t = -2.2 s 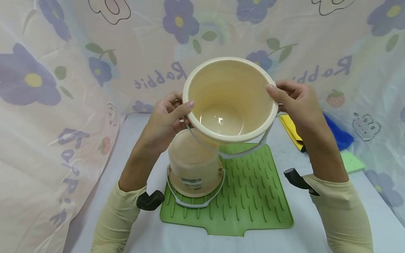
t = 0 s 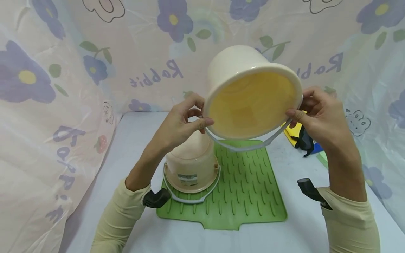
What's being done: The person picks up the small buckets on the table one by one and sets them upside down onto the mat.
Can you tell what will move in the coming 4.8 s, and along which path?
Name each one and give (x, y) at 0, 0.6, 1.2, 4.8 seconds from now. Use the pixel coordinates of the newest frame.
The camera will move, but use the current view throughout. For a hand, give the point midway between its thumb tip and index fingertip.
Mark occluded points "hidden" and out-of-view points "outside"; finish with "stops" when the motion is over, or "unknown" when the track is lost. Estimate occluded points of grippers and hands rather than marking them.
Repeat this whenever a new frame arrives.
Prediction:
cream plastic bucket with white handle: (251, 93) (254, 81) (257, 76) (279, 113)
left hand: (212, 118) (214, 117) (213, 121) (222, 119)
right hand: (290, 106) (293, 114) (299, 109) unknown

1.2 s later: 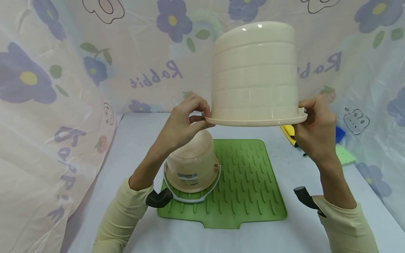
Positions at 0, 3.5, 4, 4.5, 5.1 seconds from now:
cream plastic bucket with white handle: (255, 76) (277, 112) (268, 115) (261, 94) hidden
left hand: (212, 120) (221, 119) (219, 115) (210, 103) unknown

